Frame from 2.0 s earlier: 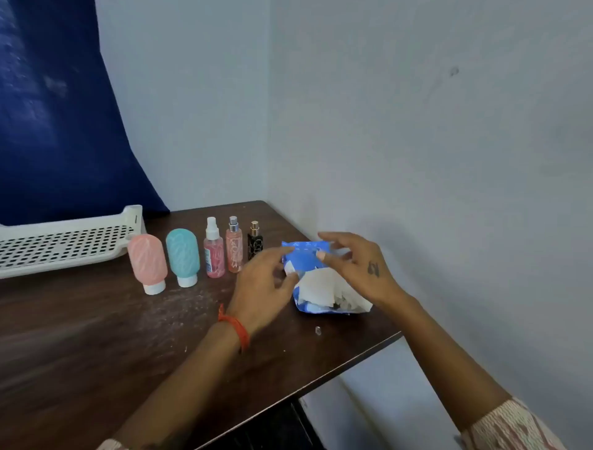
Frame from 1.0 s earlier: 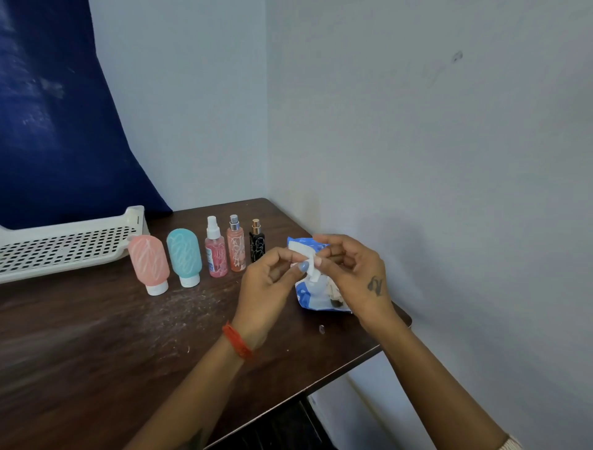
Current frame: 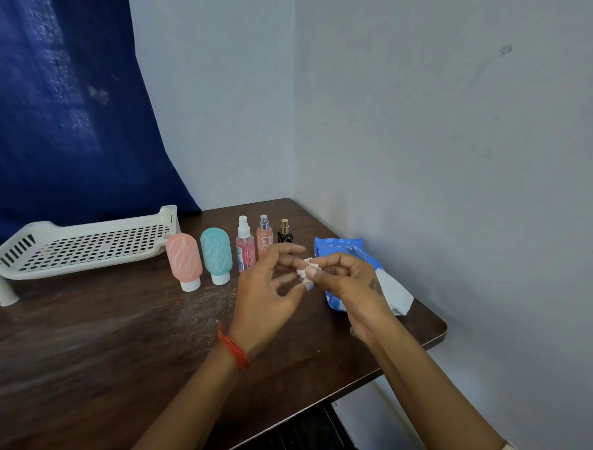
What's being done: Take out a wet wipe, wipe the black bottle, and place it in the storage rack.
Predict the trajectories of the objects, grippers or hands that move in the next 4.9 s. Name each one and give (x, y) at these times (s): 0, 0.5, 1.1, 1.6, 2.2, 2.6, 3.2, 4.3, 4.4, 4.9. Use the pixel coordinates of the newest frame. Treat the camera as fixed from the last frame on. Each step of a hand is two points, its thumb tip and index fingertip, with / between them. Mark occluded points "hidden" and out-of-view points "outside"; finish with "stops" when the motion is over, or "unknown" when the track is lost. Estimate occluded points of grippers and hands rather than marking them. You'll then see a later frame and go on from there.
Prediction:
white wet wipe: (308, 273) (329, 253) (325, 254) (282, 267) (201, 275) (204, 287) (202, 294) (200, 288) (196, 293) (196, 304)
black bottle with gold sprayer: (285, 236) (291, 238) (296, 240) (266, 282) (192, 299) (193, 306) stops
left hand: (310, 281)/(306, 249) (298, 231)/(290, 201) (295, 231)/(296, 227) (269, 255)/(262, 255) (187, 275)/(175, 279) (194, 277)/(186, 280) (197, 276)/(199, 261) (193, 279)/(201, 265) (194, 278)/(202, 264) (196, 274)/(201, 263)
right hand: (306, 270)/(308, 263) (328, 253)/(333, 236) (323, 257)/(327, 240) (282, 268)/(283, 253) (208, 285)/(204, 273) (203, 289)/(200, 269) (211, 291)/(206, 280) (207, 286)/(206, 278) (204, 291)/(201, 284) (206, 301)/(202, 296)

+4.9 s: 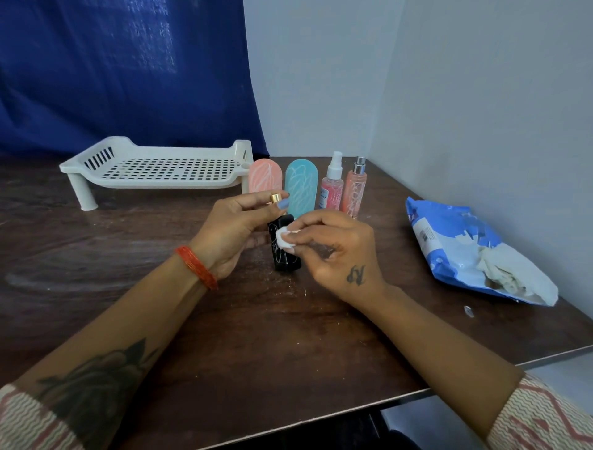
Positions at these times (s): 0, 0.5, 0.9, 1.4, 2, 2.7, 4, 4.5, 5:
white wet wipe: (284, 238) (290, 243) (289, 250) (290, 255) (297, 250) (287, 252) (294, 227) (294, 230) (290, 232)
right hand: (292, 239)/(290, 231) (299, 242)/(292, 236) (297, 250)/(294, 246) (298, 256)/(294, 252) (302, 250)/(297, 244) (294, 253)/(290, 249) (302, 229)/(298, 219) (301, 228)/(298, 223) (298, 230)/(293, 226)

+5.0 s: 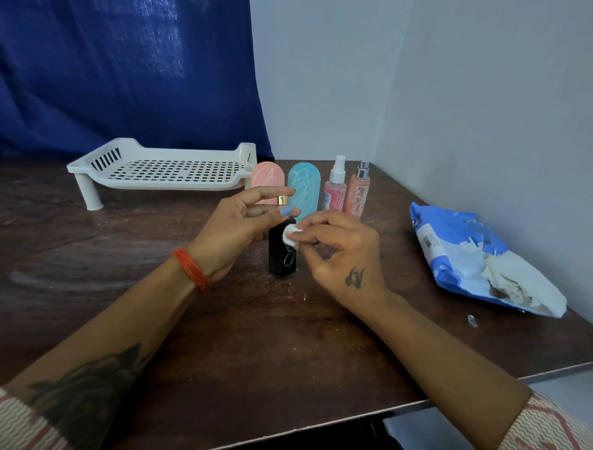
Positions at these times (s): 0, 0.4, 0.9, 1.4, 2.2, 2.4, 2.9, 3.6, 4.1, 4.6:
white wet wipe: (291, 235) (289, 242) (293, 246) (292, 246) (282, 251) (282, 270) (304, 215) (289, 220) (295, 217) (290, 226)
right hand: (299, 233)/(294, 229) (299, 240)/(293, 235) (301, 245)/(295, 241) (301, 245)/(295, 242) (287, 252)/(282, 245) (288, 268)/(280, 268) (311, 219)/(308, 206) (301, 226)/(294, 211) (303, 223)/(302, 207) (299, 229)/(293, 217)

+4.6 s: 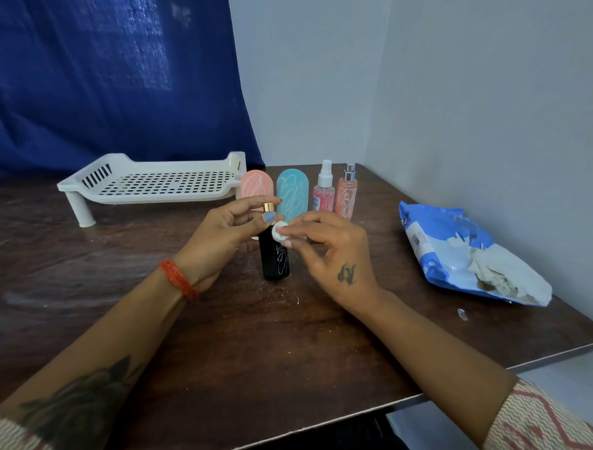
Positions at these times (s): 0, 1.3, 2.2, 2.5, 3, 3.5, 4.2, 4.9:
white wet wipe: (280, 232) (289, 228) (286, 229) (285, 241) (285, 240) (283, 242) (273, 266) (293, 222)
right hand: (289, 234)/(282, 223) (289, 233)/(286, 216) (292, 233)/(288, 220) (294, 242)/(288, 236) (293, 242)/(288, 235) (291, 246)/(285, 239) (284, 265)/(275, 266) (302, 226)/(297, 215)

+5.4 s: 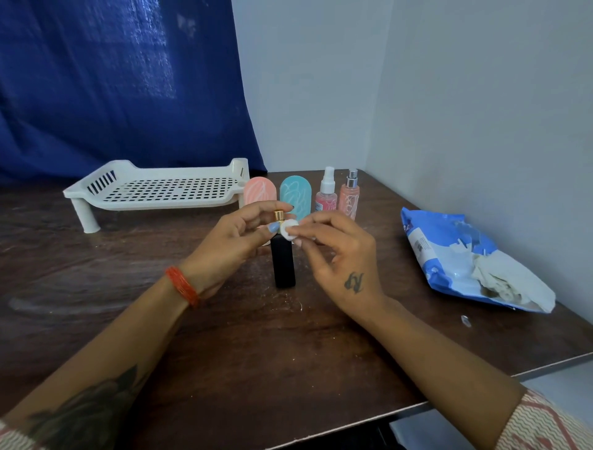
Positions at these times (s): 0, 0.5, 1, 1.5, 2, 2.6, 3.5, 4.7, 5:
white wet wipe: (289, 229) (296, 235) (292, 233) (291, 235) (291, 235) (284, 248) (283, 262) (292, 231) (295, 228)
left hand: (280, 224)/(293, 206) (278, 225)/(289, 205) (284, 227)/(288, 204) (283, 228)/(281, 216) (283, 228)/(281, 216) (284, 226)/(280, 217) (280, 226)/(277, 217) (283, 226)/(289, 205) (282, 224)/(291, 207)
right hand: (302, 233)/(295, 220) (300, 234)/(296, 220) (298, 237)/(292, 226) (299, 240)/(293, 233) (299, 241)/(294, 233) (294, 250)/(288, 246) (293, 264)/(286, 264) (300, 235)/(293, 223) (303, 232)/(298, 220)

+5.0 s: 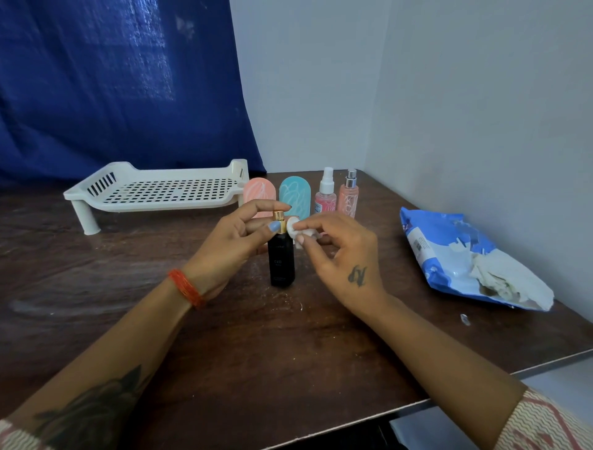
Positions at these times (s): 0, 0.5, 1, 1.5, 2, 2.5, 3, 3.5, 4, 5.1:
white wet wipe: (295, 228) (283, 265) (277, 238) (283, 283) (286, 223) (304, 221) (313, 229) (316, 254) stops
black bottle with gold sprayer: (281, 254) (275, 251) (281, 259) (275, 251) (283, 258) (284, 253) (285, 252) (284, 255) (282, 256) (220, 155)
left hand: (282, 224)/(290, 207) (280, 223)/(285, 206) (277, 227)/(277, 212) (278, 221)/(273, 209) (294, 238)/(299, 208) (289, 245)/(297, 208) (289, 244)/(296, 206) (289, 247)/(290, 196) (286, 250)/(285, 190) (204, 186)/(187, 177)
right hand: (303, 233)/(298, 221) (293, 264)/(284, 264) (290, 243)/(284, 234) (295, 284)/(288, 288) (301, 229)/(293, 216) (312, 224)/(306, 217) (315, 222)/(312, 213) (300, 244)/(304, 232) (275, 225)/(271, 212) (215, 125)/(218, 124)

